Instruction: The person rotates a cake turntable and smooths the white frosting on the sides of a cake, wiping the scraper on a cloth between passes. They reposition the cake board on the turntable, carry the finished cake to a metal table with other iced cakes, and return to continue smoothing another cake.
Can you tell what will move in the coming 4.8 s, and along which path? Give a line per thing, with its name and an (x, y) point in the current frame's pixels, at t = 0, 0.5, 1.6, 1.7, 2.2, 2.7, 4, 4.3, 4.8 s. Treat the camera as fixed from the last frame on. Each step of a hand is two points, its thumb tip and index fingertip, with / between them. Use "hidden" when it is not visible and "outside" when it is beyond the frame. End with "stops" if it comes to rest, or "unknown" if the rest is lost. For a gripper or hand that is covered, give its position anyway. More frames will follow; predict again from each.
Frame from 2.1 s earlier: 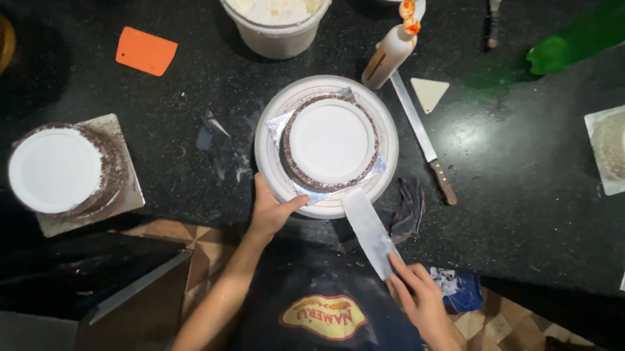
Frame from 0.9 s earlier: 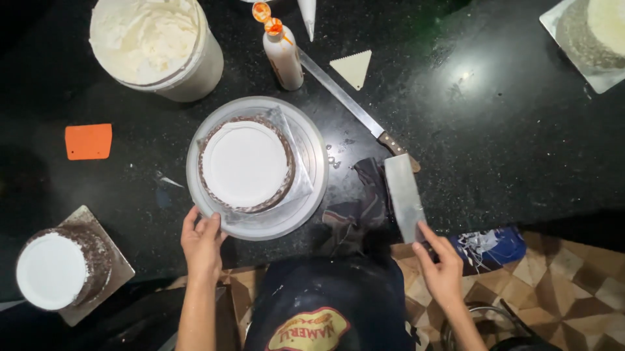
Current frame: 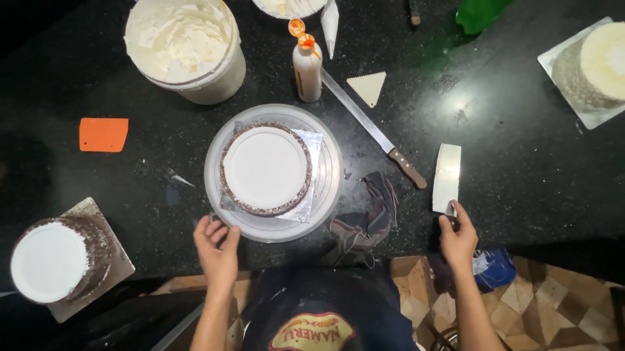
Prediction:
dark striped cloth: (365, 220) (358, 231) (379, 223) (395, 220) (410, 239) (369, 195) (346, 193) (332, 200) (314, 217)
left hand: (234, 229)/(207, 218) (268, 263)/(274, 265) (370, 229)/(367, 215) (387, 226)/(384, 216) (365, 229)/(367, 230) (268, 237)/(277, 231) (254, 221)/(255, 217) (259, 224)/(257, 218) (267, 227)/(267, 221)
right hand: (442, 218)/(453, 202) (369, 225)/(379, 211) (382, 219)/(380, 214) (402, 218)/(400, 215) (458, 247)/(441, 232) (365, 197)/(357, 170) (346, 192)/(348, 181) (338, 212)/(336, 200) (327, 230)/(322, 218)

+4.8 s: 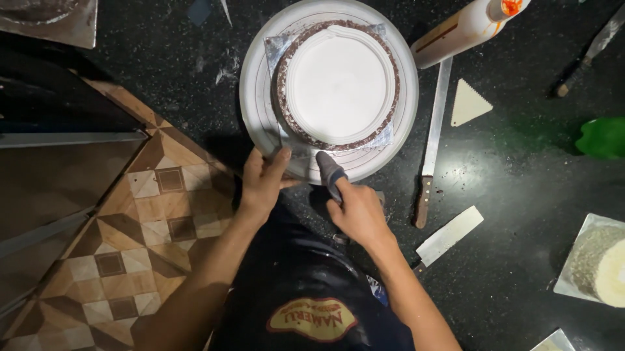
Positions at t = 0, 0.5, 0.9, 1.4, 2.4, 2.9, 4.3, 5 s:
dark striped cloth: (332, 180) (318, 194) (355, 186) (353, 185) (306, 190) (345, 194) (360, 184) (361, 197)
left hand: (286, 150)/(286, 141) (302, 196)/(308, 183) (251, 127)/(270, 126) (266, 144)/(282, 137) (297, 180)/(312, 168) (290, 162)/(295, 151) (291, 160)/(291, 147) (292, 174)/(305, 164)
right hand: (331, 202)/(337, 187) (320, 221)/(315, 195) (351, 204)/(354, 179) (347, 200)/(349, 169) (298, 213)/(294, 179) (341, 211)/(340, 176) (361, 188)/(361, 165) (359, 205)/(363, 179)

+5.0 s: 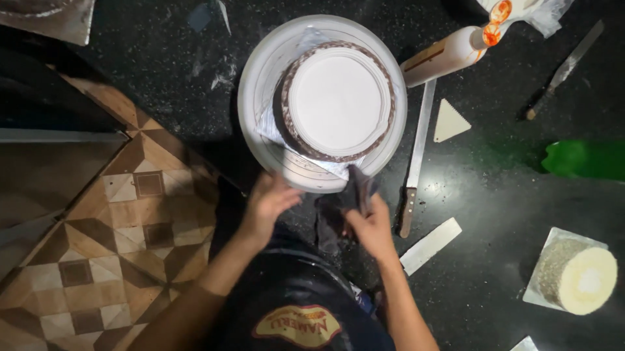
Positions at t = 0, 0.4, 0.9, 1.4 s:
dark striped cloth: (350, 203) (346, 196) (308, 190) (348, 234)
left hand: (284, 178)/(296, 169) (270, 150)/(270, 145) (281, 173)/(286, 167) (223, 140)/(228, 127)
right hand: (347, 211)/(351, 185) (344, 199)/(347, 171) (305, 211)/(300, 183) (410, 199)/(406, 211)

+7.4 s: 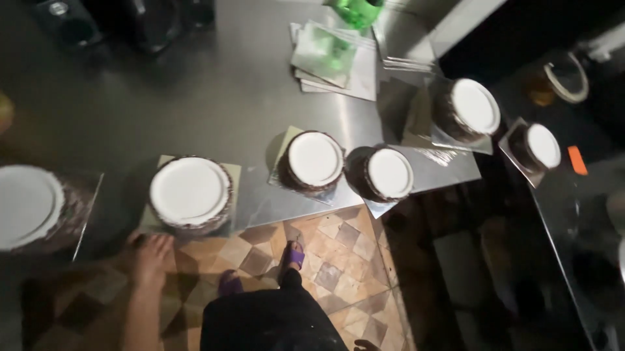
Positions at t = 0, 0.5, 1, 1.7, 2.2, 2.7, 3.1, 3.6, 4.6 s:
left hand: (150, 239)/(158, 234) (119, 187)/(131, 183) (116, 200)/(131, 196) (127, 230)/(136, 222) (322, 245)/(321, 247) (350, 265)/(342, 260) (339, 252)/(332, 247) (271, 200)/(263, 184) (269, 198)/(267, 187)

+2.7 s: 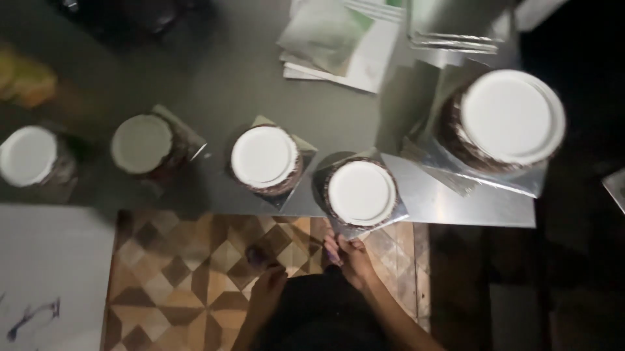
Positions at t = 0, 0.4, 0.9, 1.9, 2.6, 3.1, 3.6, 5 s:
white-topped chocolate cake on foil board: (267, 160) (267, 160) (267, 160) (252, 166) (240, 161) (245, 128) stops
left hand: (282, 277)/(280, 269) (270, 260)/(270, 252) (211, 188)/(209, 170) (214, 184)/(218, 173) (215, 199)/(216, 180) (220, 170)/(221, 152) (219, 183)/(217, 168) (133, 184)/(128, 177)
right hand: (338, 236)/(330, 232) (321, 250)/(317, 243) (277, 229)/(289, 205) (271, 210)/(275, 193) (265, 202)/(267, 174) (280, 166)/(294, 145) (265, 205)/(276, 181) (239, 244)/(254, 190)

